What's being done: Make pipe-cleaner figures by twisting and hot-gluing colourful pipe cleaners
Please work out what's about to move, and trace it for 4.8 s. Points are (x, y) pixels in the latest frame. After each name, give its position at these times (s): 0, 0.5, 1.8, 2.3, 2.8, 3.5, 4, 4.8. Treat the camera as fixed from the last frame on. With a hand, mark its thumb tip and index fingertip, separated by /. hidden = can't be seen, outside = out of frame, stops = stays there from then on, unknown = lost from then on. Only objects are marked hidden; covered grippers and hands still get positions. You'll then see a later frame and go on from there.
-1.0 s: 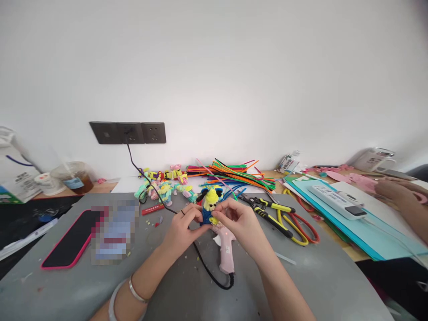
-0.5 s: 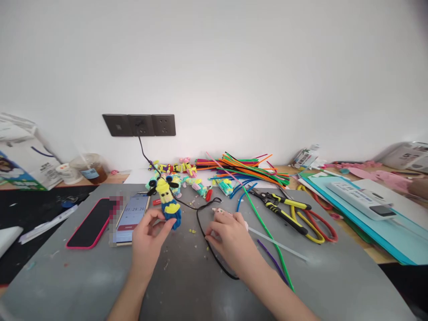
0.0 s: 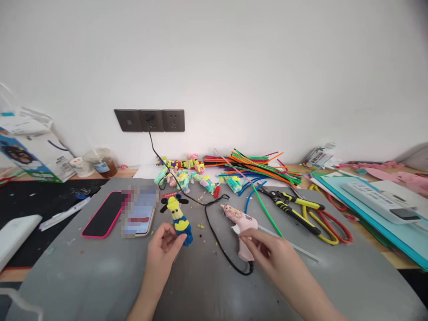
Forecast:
yellow and blue pipe-cleaner figure: (179, 220) (188, 219) (208, 208) (209, 209) (208, 209) (180, 206) (184, 212) (188, 214)
pink hot glue gun: (243, 225) (248, 218) (233, 201) (235, 204) (236, 216) (243, 208) (241, 211) (241, 211)
left hand: (185, 233)/(174, 238) (192, 230)/(181, 235) (204, 220)/(195, 217) (204, 222)/(196, 219) (205, 222)/(196, 220) (184, 220)/(175, 220) (190, 228)/(177, 231) (191, 230)/(179, 239)
right hand: (240, 238)/(234, 243) (253, 239)/(247, 246) (244, 228)/(236, 240) (244, 231)/(240, 246) (240, 246)/(242, 238) (247, 225)/(250, 230) (220, 234)/(216, 239) (212, 224)/(210, 230)

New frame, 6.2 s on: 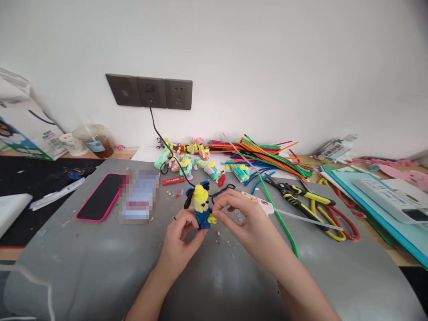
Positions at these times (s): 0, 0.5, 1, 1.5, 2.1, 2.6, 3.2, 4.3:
yellow and blue pipe-cleaner figure: (202, 209) (199, 208) (207, 211) (209, 213) (202, 206) (195, 198) (182, 188) (197, 201)
pink hot glue gun: (263, 206) (263, 206) (263, 206) (263, 206) (263, 206) (263, 206) (289, 199) (286, 196)
tiny black bead: (212, 211) (226, 203) (216, 212) (216, 214) hidden hidden hidden hidden
left hand: (204, 228)/(196, 232) (204, 228)/(193, 229) (211, 231)/(201, 232) (211, 234)/(203, 235) (204, 226)/(196, 224) (196, 216)/(187, 215) (185, 205)/(173, 203) (192, 219)/(187, 214)
right hand: (216, 209)/(215, 218) (231, 201)/(230, 209) (222, 211)/(221, 219) (222, 212)/(221, 221) (255, 206)/(263, 214) (315, 214)/(315, 219) (271, 224)/(291, 249) (282, 216)/(283, 228)

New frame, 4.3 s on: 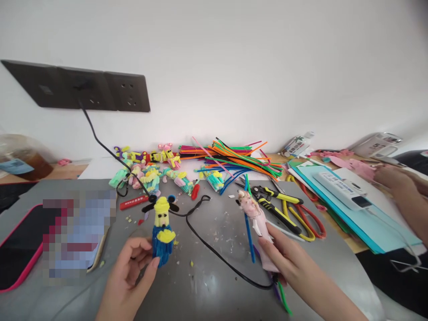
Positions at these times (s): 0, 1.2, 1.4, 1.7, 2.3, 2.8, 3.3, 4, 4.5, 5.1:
yellow and blue pipe-cleaner figure: (163, 231) (170, 277) (172, 280) (164, 313) stops
pink hot glue gun: (259, 225) (258, 226) (261, 223) (280, 223) (287, 226) (281, 226) (276, 227) (266, 223) (258, 226) (261, 230)
short black pipe-cleaner piece: (238, 202) (242, 203) (248, 200) (273, 201) (286, 209) (277, 207) (268, 208) (252, 207) (237, 208) (239, 215)
long blue pipe cleaner: (249, 235) (255, 236) (255, 228) (281, 233) (251, 267) stops
left hand: (157, 257)/(150, 250) (160, 298)/(152, 303) (165, 305)/(156, 308) (160, 273)/(163, 279) (270, 212)/(274, 214) (260, 210)/(269, 215) (260, 212)/(262, 214) (246, 209)/(250, 215) (226, 208)/(227, 217) (232, 212)/(231, 223)
right hand: (258, 235)/(260, 248) (260, 240)/(251, 242) (263, 237)/(251, 231) (284, 231)/(260, 238) (292, 236)/(270, 244) (283, 236)/(279, 261) (282, 235)/(277, 260) (270, 239)/(263, 250) (263, 242)/(257, 258) (267, 247)/(258, 260)

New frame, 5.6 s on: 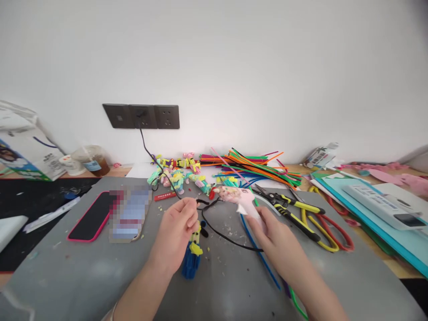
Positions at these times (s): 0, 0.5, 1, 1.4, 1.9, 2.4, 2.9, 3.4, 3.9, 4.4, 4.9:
pink hot glue gun: (243, 202) (262, 207) (242, 225) (253, 220) (256, 225) (253, 231) stops
short black pipe-cleaner piece: (203, 202) (160, 232) (193, 243) (194, 247) (189, 241) (210, 250) (222, 273) (226, 272) (226, 289) (229, 295) (218, 288)
left hand: (199, 198)/(192, 215) (150, 226)/(143, 253) (184, 234)/(178, 254) (183, 236)/(180, 257) (180, 233)/(173, 253) (204, 240)/(199, 257) (212, 261)/(215, 271) (217, 276)/(228, 270) (219, 283)/(225, 290) (225, 285)/(221, 298) (214, 279)/(205, 296)
right hand: (249, 216)/(251, 220) (254, 231)/(264, 229) (242, 239)/(247, 241) (253, 233)/(256, 234) (258, 241)/(260, 239) (251, 251)/(249, 253) (219, 271)/(225, 279) (225, 269)/(230, 276) (225, 283)/(237, 294) (228, 286)/(234, 299) (263, 258)/(264, 251)

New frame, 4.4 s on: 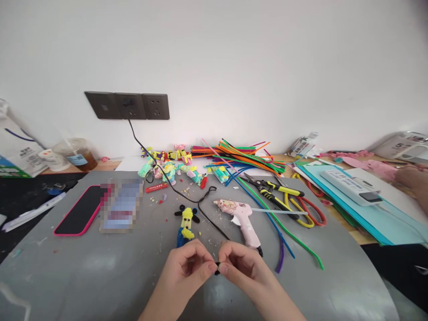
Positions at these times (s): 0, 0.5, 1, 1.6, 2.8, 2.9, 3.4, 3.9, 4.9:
short black pipe-cleaner piece: (217, 268) (207, 263) (208, 264) (212, 272) (215, 282) (213, 282) (202, 277) (194, 226) (197, 224)
left hand: (214, 260)/(211, 273) (203, 255)/(195, 272) (203, 256)/(194, 273) (207, 260)/(209, 276) (204, 282)/(208, 286) (202, 282)/(206, 286) (192, 272)/(195, 270) (182, 256)/(176, 238) (180, 260)/(175, 241)
right hand: (215, 259)/(222, 272) (249, 237)/(250, 230) (248, 244)/(248, 239) (212, 270)/(213, 270) (212, 284)/(215, 282) (213, 284)/(216, 282) (202, 270)/(207, 280) (199, 226)/(196, 229) (203, 225)/(201, 229)

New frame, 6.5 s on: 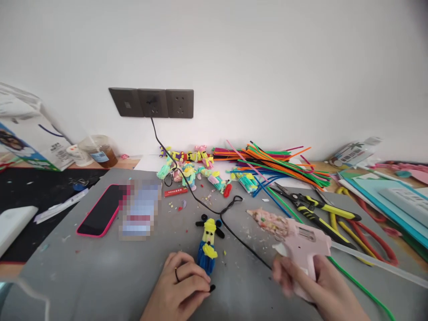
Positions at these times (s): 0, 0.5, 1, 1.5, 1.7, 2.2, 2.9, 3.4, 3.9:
pink hot glue gun: (298, 242) (256, 251) (255, 252) (274, 229) (274, 230) (275, 235) stops
short black pipe-cleaner piece: (212, 288) (212, 286) (212, 284) (212, 289) (210, 289) (226, 312) (231, 315) (225, 304) (229, 292)
left hand: (207, 285)/(207, 292) (206, 283)/(208, 290) (207, 282)/(209, 289) (204, 286)/(207, 290) (200, 284)/(204, 291) (217, 305)/(218, 309) (218, 305)/outside (213, 290)/(215, 302) (214, 283)/(216, 310)
right hand: (277, 253)/(287, 278) (244, 256)/(251, 279) (240, 257)/(246, 276) (267, 238)/(280, 263) (269, 243)/(272, 255) (243, 301)/(243, 304) (232, 310)/(223, 304) (226, 305)/(234, 316) (236, 290)/(243, 313)

